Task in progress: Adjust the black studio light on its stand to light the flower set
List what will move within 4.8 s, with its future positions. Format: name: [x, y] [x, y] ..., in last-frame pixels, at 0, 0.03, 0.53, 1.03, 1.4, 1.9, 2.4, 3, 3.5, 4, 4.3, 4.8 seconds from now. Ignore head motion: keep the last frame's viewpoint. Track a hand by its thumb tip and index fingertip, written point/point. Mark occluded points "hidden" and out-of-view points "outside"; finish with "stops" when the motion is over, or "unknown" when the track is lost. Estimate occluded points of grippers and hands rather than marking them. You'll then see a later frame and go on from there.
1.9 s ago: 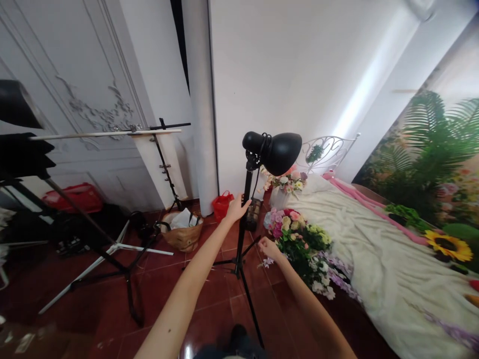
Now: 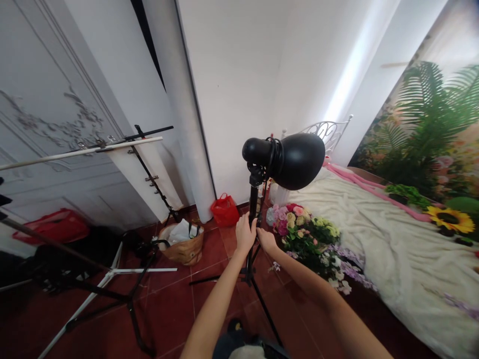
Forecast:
black dome lamp on tripod stand: [252, 211] [252, 211] [253, 213] [253, 212] [253, 212] [253, 219] [254, 214] [257, 187] stops
left hand: [255, 221]/[251, 213] [255, 221]/[251, 213] [255, 220]/[250, 212] [255, 220]/[250, 213] [255, 220]/[251, 212] [234, 217]/[239, 213] [253, 237]/[251, 226] [258, 223]/[255, 229] stops
right hand: [259, 235]/[257, 231] [259, 234]/[256, 229] [259, 238]/[257, 232] [258, 234]/[258, 230] [264, 250]/[259, 234] [249, 239]/[259, 222] [244, 222]/[246, 222] [238, 190]/[244, 192] [252, 232]/[254, 215] [259, 227]/[258, 229] [259, 225]/[259, 228] [263, 230]/[263, 227]

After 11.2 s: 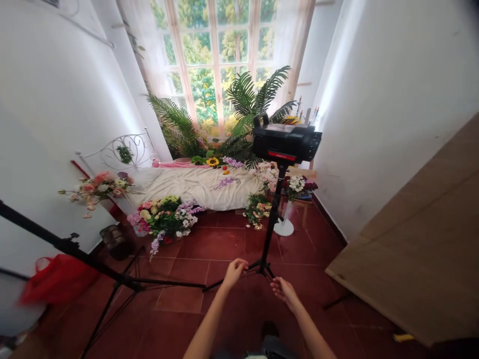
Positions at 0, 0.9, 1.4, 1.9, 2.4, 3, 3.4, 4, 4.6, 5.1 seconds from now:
black ZHEYU studio light on tripod stand: [278, 194] [280, 180] [279, 184] [278, 184] [279, 184] [278, 185] [279, 185] [276, 184] [278, 163] [280, 156]
left hand: [245, 262]/[246, 264] [293, 186]/[284, 185] [293, 187]/[284, 185] [293, 187]/[283, 185] [293, 187]/[282, 182] [292, 188]/[282, 186] [293, 188]/[282, 186] [273, 188]/[275, 188] [289, 200]/[285, 200] [286, 196]/[284, 200]

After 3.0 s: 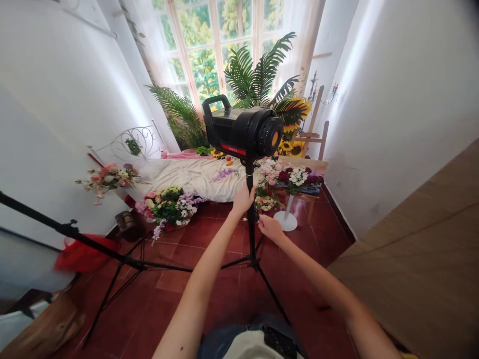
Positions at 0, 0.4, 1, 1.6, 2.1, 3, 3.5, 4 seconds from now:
black ZHEYU studio light on tripod stand: [250, 182] [250, 182] [250, 180] [250, 157] [250, 148] stops
left hand: [256, 188]/[249, 184] [256, 188]/[249, 185] [236, 187]/[240, 186] [256, 201]/[254, 200] [256, 195]/[255, 200] stops
right hand: [261, 222]/[262, 224] [256, 221]/[255, 222] [240, 203]/[244, 204] [235, 179]/[243, 185] [232, 158]/[239, 165] [253, 218]/[257, 212] [254, 214]/[257, 222] [258, 217]/[259, 221]

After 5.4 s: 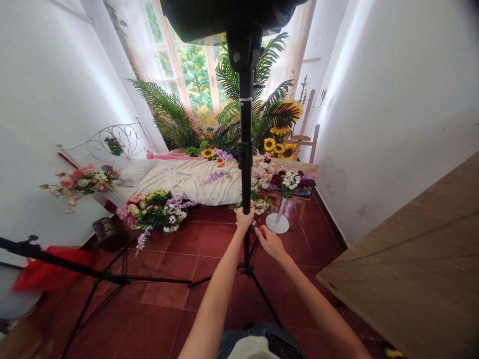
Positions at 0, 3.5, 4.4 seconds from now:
black dome lamp on tripod stand: [27, 249] [27, 249] outside
left hand: [254, 208]/[250, 214] outside outside
right hand: [256, 228]/[258, 235] [92, 247]/[98, 251] [10, 248]/[3, 246]

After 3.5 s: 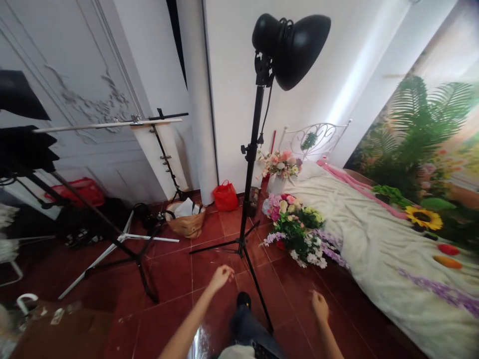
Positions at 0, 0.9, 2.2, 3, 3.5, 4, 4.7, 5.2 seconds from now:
black dome lamp on tripod stand: [251, 153] [250, 152] [251, 154] [250, 153] [248, 166] [246, 179] stops
left hand: [234, 257]/[234, 261] [256, 151]/[254, 156] [255, 152]/[254, 156] [255, 151]/[254, 156] [253, 164]/[252, 163] [251, 183]/[248, 183] [251, 188]/[250, 186] [250, 189]/[249, 187]
right hand: [305, 271]/[303, 276] [256, 200]/[253, 194] [253, 198]/[250, 194] [253, 203]/[252, 200] [254, 200]/[250, 195] [254, 202]/[250, 191] [252, 200]/[250, 195] [254, 196]/[253, 195]

